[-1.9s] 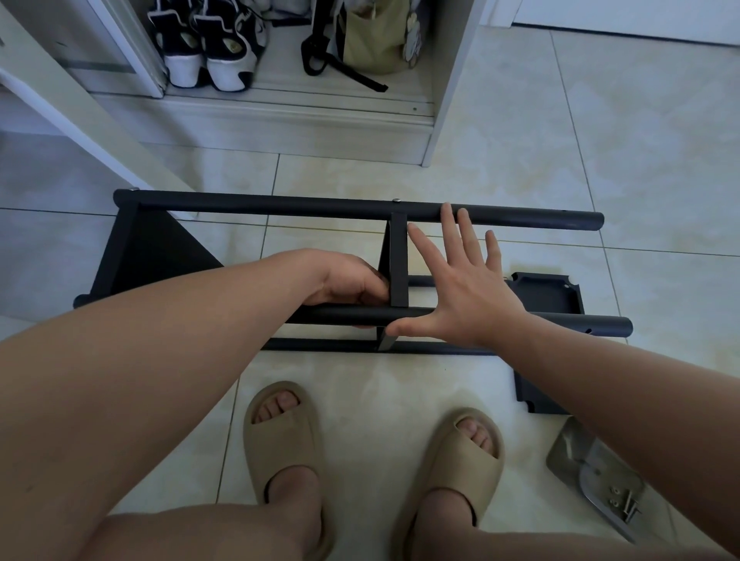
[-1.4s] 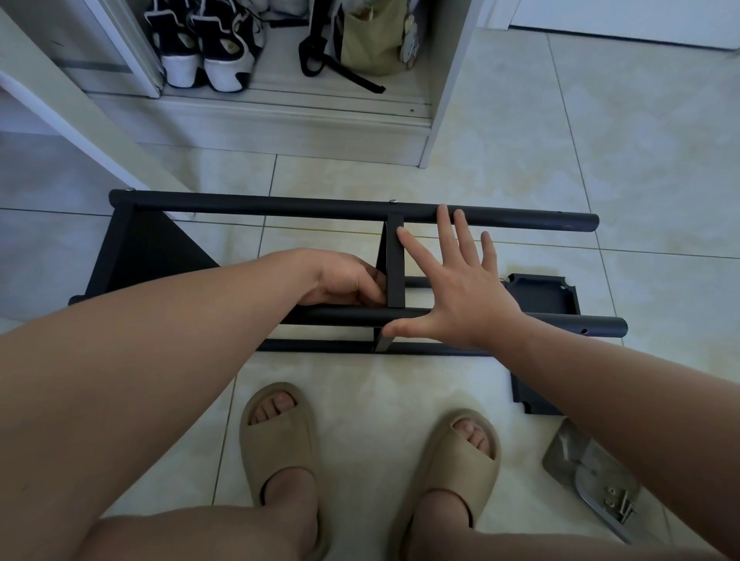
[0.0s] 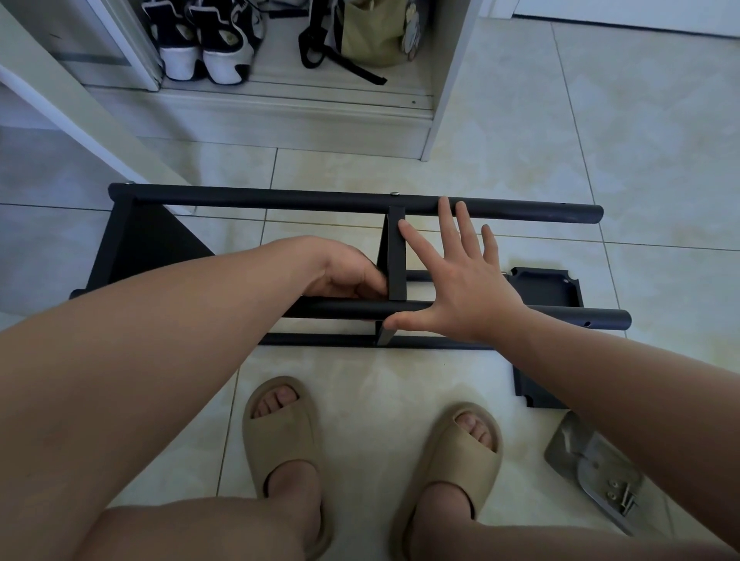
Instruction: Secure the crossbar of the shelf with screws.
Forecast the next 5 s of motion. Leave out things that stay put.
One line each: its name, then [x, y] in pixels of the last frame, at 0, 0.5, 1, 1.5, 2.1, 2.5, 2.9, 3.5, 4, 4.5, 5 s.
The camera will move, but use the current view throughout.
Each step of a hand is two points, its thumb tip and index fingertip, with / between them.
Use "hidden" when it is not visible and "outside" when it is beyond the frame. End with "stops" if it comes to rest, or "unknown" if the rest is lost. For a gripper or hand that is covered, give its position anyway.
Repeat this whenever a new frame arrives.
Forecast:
black metal shelf frame: [397, 266] [396, 265] [396, 265] [396, 265] [395, 265] [396, 266] [395, 265] [450, 270] [485, 278] [412, 266] [376, 261]
left hand: [388, 301]/[395, 311] [376, 300]/[388, 298] [386, 300]/[392, 307] [391, 294]/[398, 303] [391, 296]/[395, 305] [387, 298]/[396, 301] [387, 301]/[392, 309] [433, 303]/[432, 312] [469, 311]/[474, 326] [406, 303]/[400, 313] [370, 292]/[369, 305]
right hand: [384, 319]/[405, 216] [383, 320]/[403, 217] [383, 318]/[404, 215] [382, 318]/[404, 217] [383, 317]/[404, 216] [383, 318]/[403, 217] [383, 318]/[405, 217] [441, 324]/[461, 224] [479, 331]/[497, 231] [400, 318]/[423, 218] [362, 312]/[387, 215]

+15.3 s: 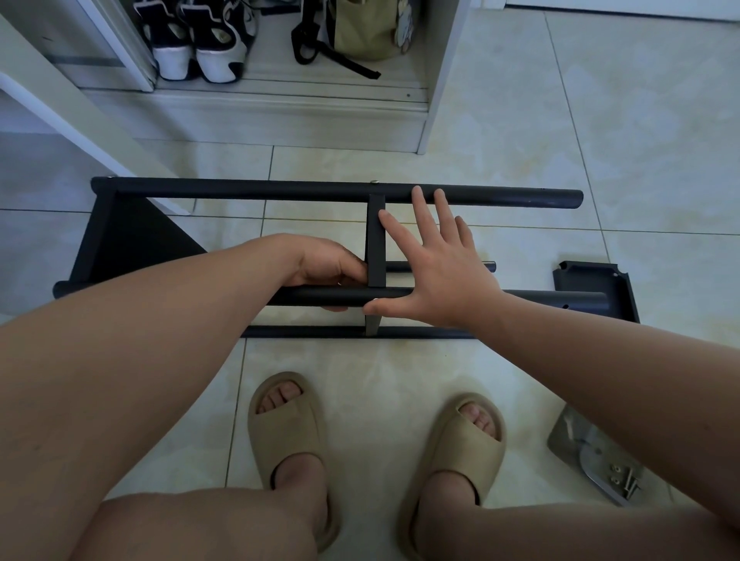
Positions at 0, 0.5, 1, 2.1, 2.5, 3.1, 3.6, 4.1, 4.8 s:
black metal shelf frame: [376, 253] [375, 254] [375, 254] [375, 253] [376, 266] [386, 295] [380, 262] [384, 270] [384, 270]
left hand: [370, 288]/[374, 293] [372, 288]/[373, 295] [370, 285]/[377, 293] [356, 278]/[380, 276] [351, 275]/[327, 306] [347, 206]/[344, 200] [342, 180]/[341, 175] [397, 216]/[387, 182] [581, 440]/[598, 405]
right hand: [364, 303]/[385, 208] [364, 303]/[385, 209] [364, 303]/[385, 209] [366, 305]/[385, 210] [430, 321]/[423, 275] [473, 216]/[463, 195] [439, 184]/[433, 171] [470, 222]/[477, 182] [658, 446]/[650, 408]

